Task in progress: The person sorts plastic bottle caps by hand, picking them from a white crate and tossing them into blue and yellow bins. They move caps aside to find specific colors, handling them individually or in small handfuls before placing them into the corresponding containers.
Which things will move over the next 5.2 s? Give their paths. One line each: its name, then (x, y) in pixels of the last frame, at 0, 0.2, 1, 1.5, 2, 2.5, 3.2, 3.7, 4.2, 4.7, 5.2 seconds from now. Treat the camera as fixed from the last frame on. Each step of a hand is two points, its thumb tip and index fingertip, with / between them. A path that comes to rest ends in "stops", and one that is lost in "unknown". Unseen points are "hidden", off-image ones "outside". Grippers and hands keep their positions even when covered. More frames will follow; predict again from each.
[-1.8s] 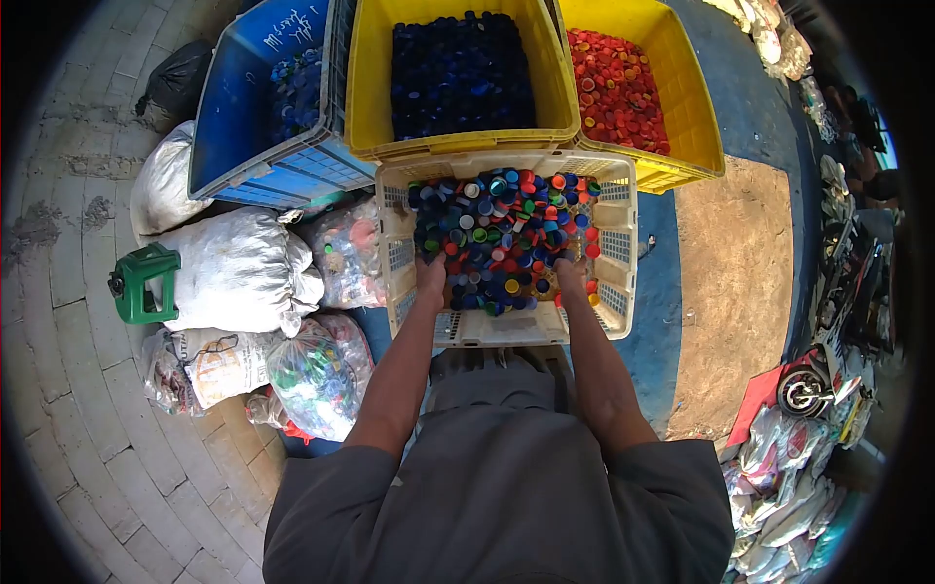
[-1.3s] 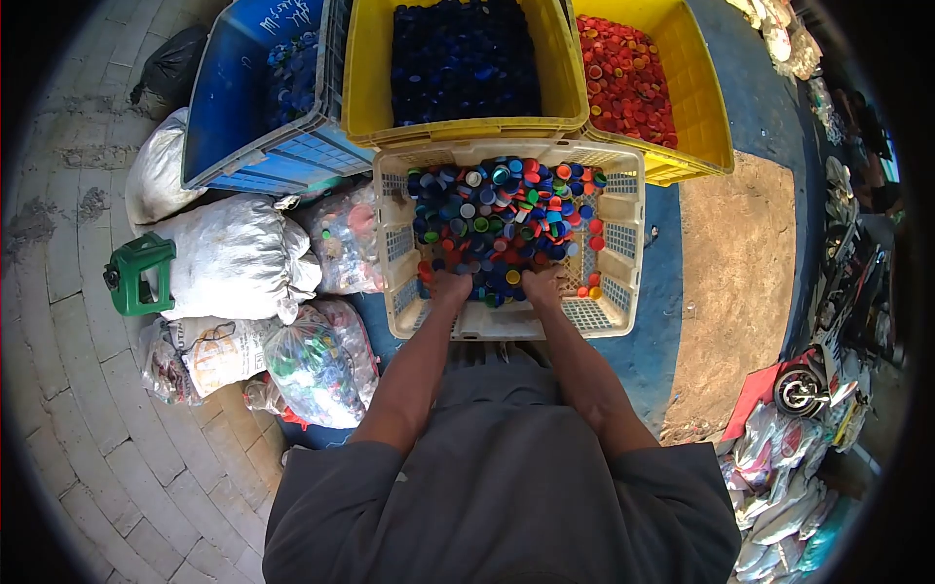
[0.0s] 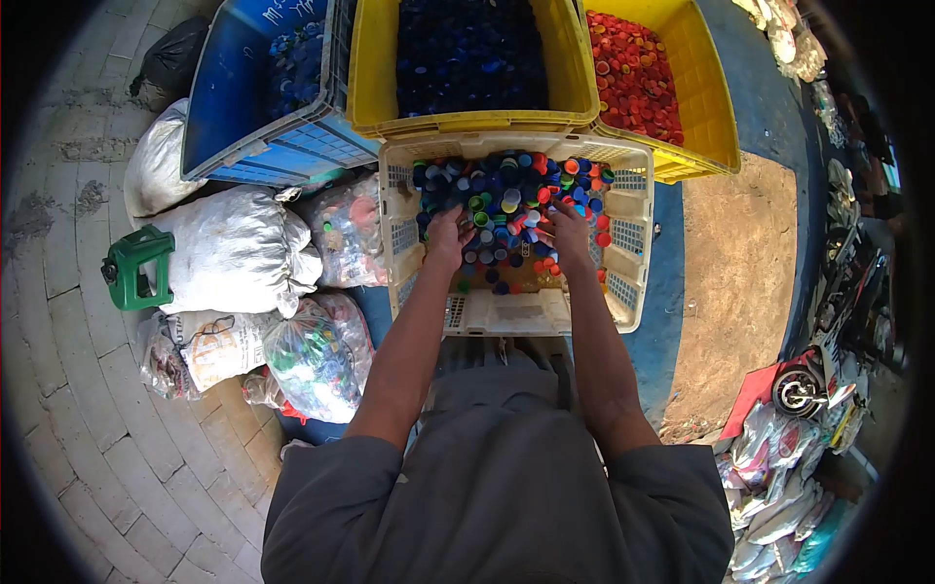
handful of dark blue bottle caps: hidden hidden (465, 209) (460, 195) (454, 180) (456, 254) (463, 236) (491, 200) (473, 226) (475, 197) hidden
handful of dark blue bottle caps: hidden hidden (540, 192) (559, 217) (559, 233) (545, 234) (545, 208) (556, 251) (530, 235) (526, 201) hidden
left hand: (458, 204)/(460, 207) (462, 226)/(463, 225) (480, 214)/(467, 204) (487, 190)/(493, 164) (469, 185)/(465, 175) (461, 232)/(458, 239) (483, 237)/(474, 230) (499, 203)/(493, 190) (470, 208)/(476, 204) (453, 165)/(483, 169) (413, 167)/(440, 167)
right hand: (551, 208)/(550, 204) (532, 211)/(542, 201) (528, 198)/(543, 178) (545, 226)/(566, 199) (548, 237)/(561, 219) (543, 219)/(544, 212) (533, 211)/(546, 196) (537, 246)/(551, 240) (552, 238)/(531, 209) (542, 206)/(526, 179) (565, 194)/(565, 180)

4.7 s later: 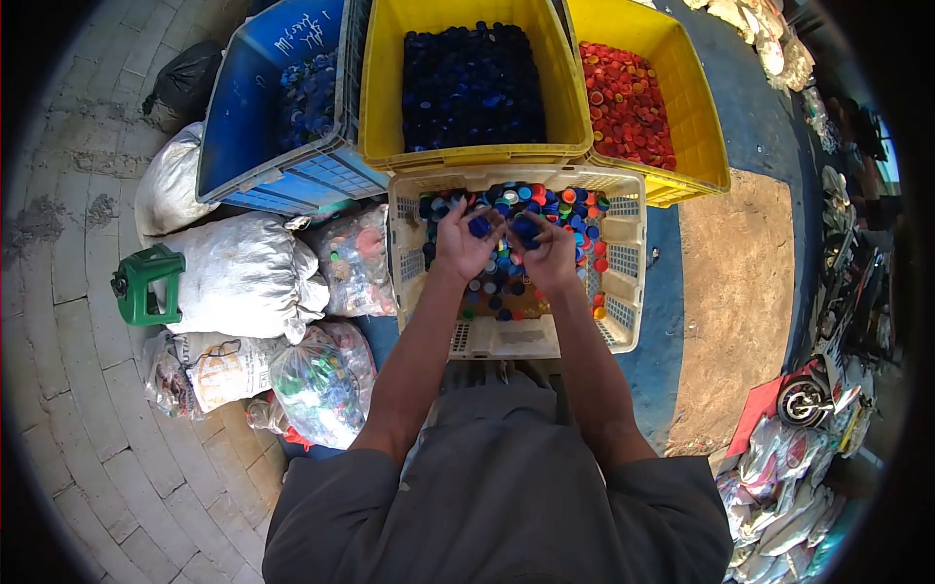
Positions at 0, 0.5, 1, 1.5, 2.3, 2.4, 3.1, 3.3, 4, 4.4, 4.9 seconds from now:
handful of red bottle caps: hidden hidden hidden hidden hidden hidden hidden hidden hidden (589, 255) (591, 301)
left hand: (458, 196)/(486, 200) (421, 199)/(446, 198) (435, 299)/(437, 297) (426, 317)/(429, 314) (444, 299)/(447, 296) (465, 289)/(466, 286) (545, 232)/(560, 219) (545, 231)/(554, 221) (498, 262)/(495, 257) (529, 268)/(528, 246) (549, 255)/(548, 232)
right hand: (541, 233)/(526, 209) (562, 221)/(562, 209) (495, 293)/(499, 282) (445, 276)/(444, 265) (466, 263)/(473, 258) (494, 259)/(501, 258) (596, 308)/(594, 310) (587, 298)/(583, 298) (562, 258)/(569, 241) (576, 253)/(590, 249) (595, 291)/(590, 286)

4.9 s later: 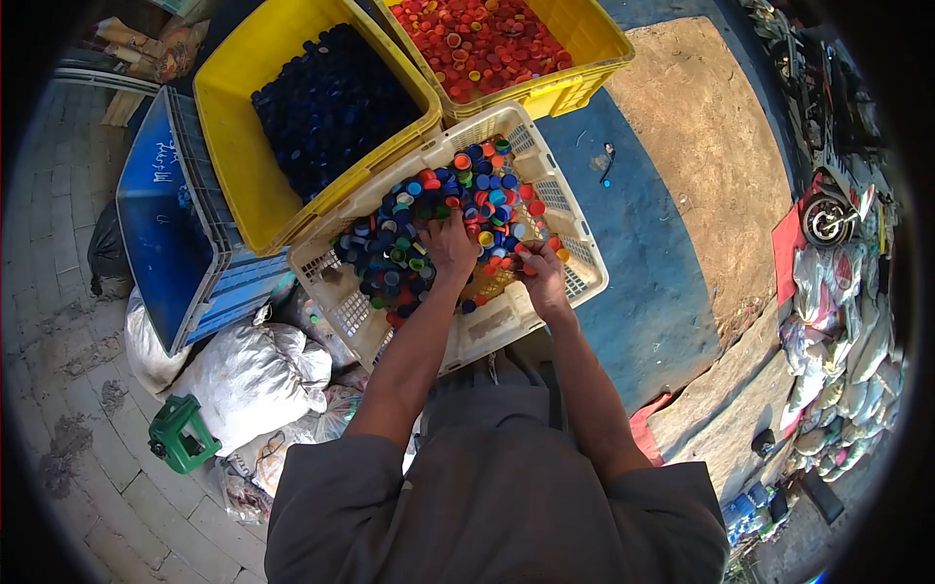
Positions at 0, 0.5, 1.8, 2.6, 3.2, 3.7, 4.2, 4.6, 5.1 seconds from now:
handful of red bottle caps: hidden (431, 263) (447, 253) (432, 243) (411, 246) (419, 237) (451, 10) hidden hidden
handful of red bottle caps: (529, 264) (507, 254) (513, 258) (513, 248) (474, 244) (502, 229) (494, 16) hidden hidden
left hand: (470, 233)/(457, 212) (428, 255)/(425, 249) (458, 255)/(444, 235) (418, 232)/(430, 215) (386, 233)/(421, 223) (410, 224)/(421, 210) (324, 57)/(403, 55) (366, 267)/(378, 282) (378, 324)/(391, 332)
right hand: (526, 253)/(521, 247) (504, 233)/(506, 238) (512, 254)/(506, 242) (522, 249)/(507, 229) (457, 217)/(451, 214) (525, 202)/(500, 204) (548, 91)/(529, 72) (492, 231)/(495, 223) (387, 233)/(408, 212)

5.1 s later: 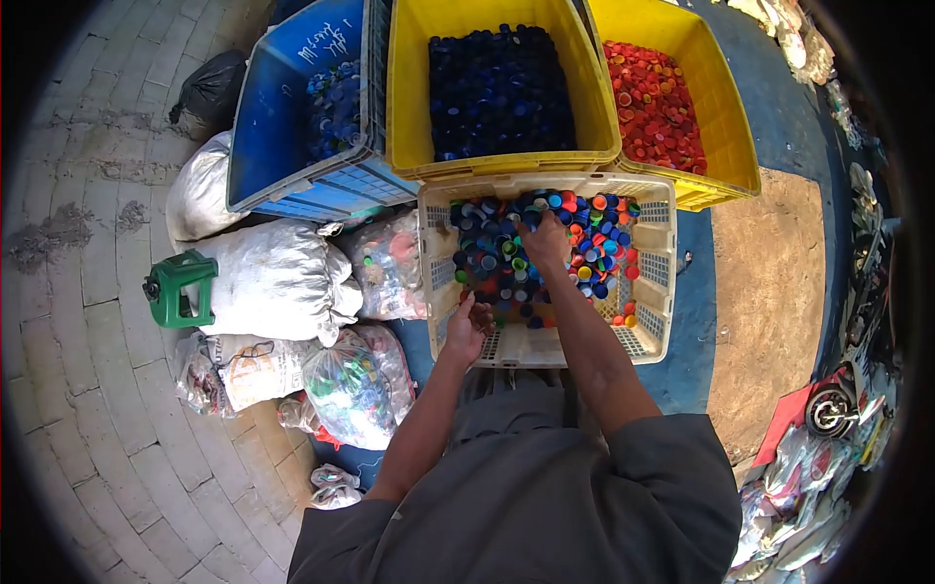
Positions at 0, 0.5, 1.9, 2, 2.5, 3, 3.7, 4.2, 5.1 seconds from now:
handful of dark blue bottle caps: hidden (481, 305) (499, 292) (496, 305) (493, 271) (490, 238) (482, 276) (484, 301) (488, 99)
handful of dark blue bottle caps: hidden (550, 228) hidden hidden hidden (572, 289) (561, 268) (555, 256) (526, 93)
left hand: (469, 294)/(478, 307) (472, 285)/(480, 289) (508, 293)/(509, 288) (505, 305)/(506, 300) (497, 288)/(490, 297) (494, 243)/(490, 228) (478, 265)/(483, 259) (481, 277)/(491, 286) (434, 121)/(475, 117)
right hand: (520, 223)/(544, 217) (537, 237)/(554, 221) (579, 235)/(572, 214) (578, 232)/(565, 212) (582, 234)/(580, 216) (584, 281)/(573, 275) (547, 267)/(562, 261) (548, 258)/(560, 257) (595, 160)/(586, 123)

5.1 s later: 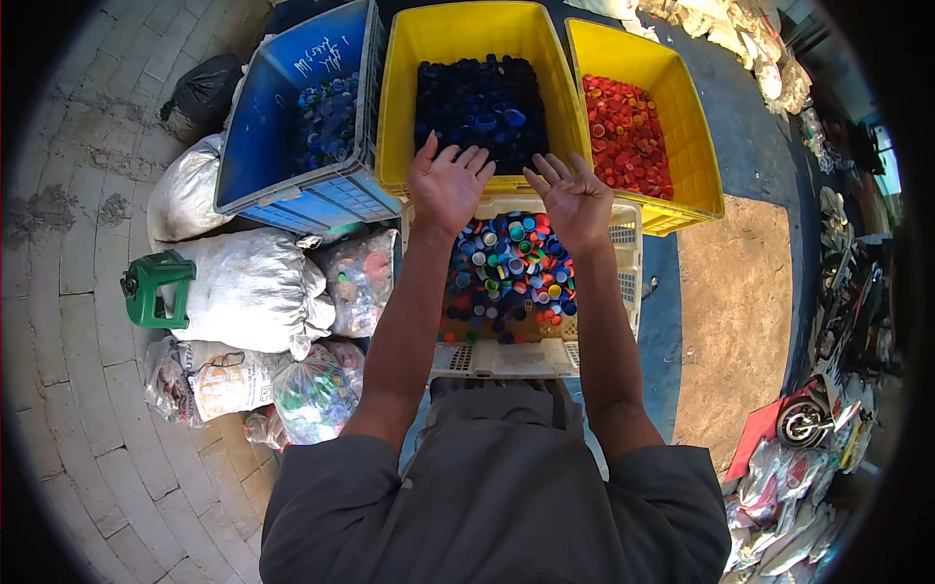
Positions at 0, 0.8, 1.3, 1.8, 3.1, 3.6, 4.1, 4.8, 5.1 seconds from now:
handful of green bottle caps: hidden hidden hidden (470, 283) (441, 290) (433, 330) (443, 317) hidden hidden
handful of green bottle caps: hidden hidden hidden hidden hidden (488, 289) (494, 282) (548, 314) (579, 326)
left hand: (431, 139)/(465, 138) (472, 301)/(481, 311) (456, 318)/(463, 321) (481, 289)/(473, 277) (450, 285)/(445, 277) (428, 313)/(435, 311) (443, 299)/(446, 299) (533, 280)/(532, 283) (537, 270)/(530, 261)
right hand: (570, 180)/(564, 149) (538, 272)/(544, 267) (527, 254)/(519, 240) (545, 267)/(552, 264) (494, 307)/(506, 295) (483, 293)/(498, 290) (486, 282)/(499, 283) (555, 305)/(543, 294) (585, 314)/(576, 305)

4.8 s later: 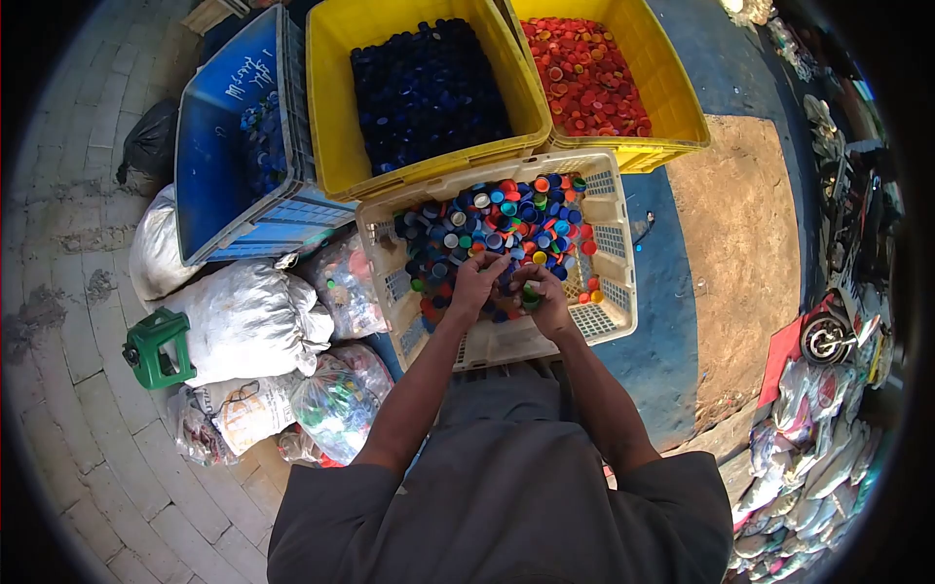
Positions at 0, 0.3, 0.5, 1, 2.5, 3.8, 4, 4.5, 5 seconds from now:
handful of green bottle caps: hidden hidden hidden hidden (467, 284) (409, 304) (381, 296) (336, 186) (264, 127)
handful of green bottle caps: (529, 295) (567, 299) (570, 307) (566, 306) hidden (456, 288) (428, 275) (397, 173) (295, 94)
left hand: (507, 259)/(508, 262) (514, 243)/(505, 234) (521, 238)/(506, 231) (517, 232)/(507, 234) (467, 282)/(465, 275) (388, 303)/(399, 287) (356, 290)/(369, 277) (301, 181)/(324, 166) (209, 154)/(280, 117)
right hand: (534, 283)/(520, 273) (571, 285)/(560, 276) (574, 291)/(563, 282) (563, 288)/(556, 284) (524, 236)/(529, 230) (459, 284)/(447, 272) (425, 263)/(414, 252) (405, 162)/(387, 148) (327, 88)/(322, 91)

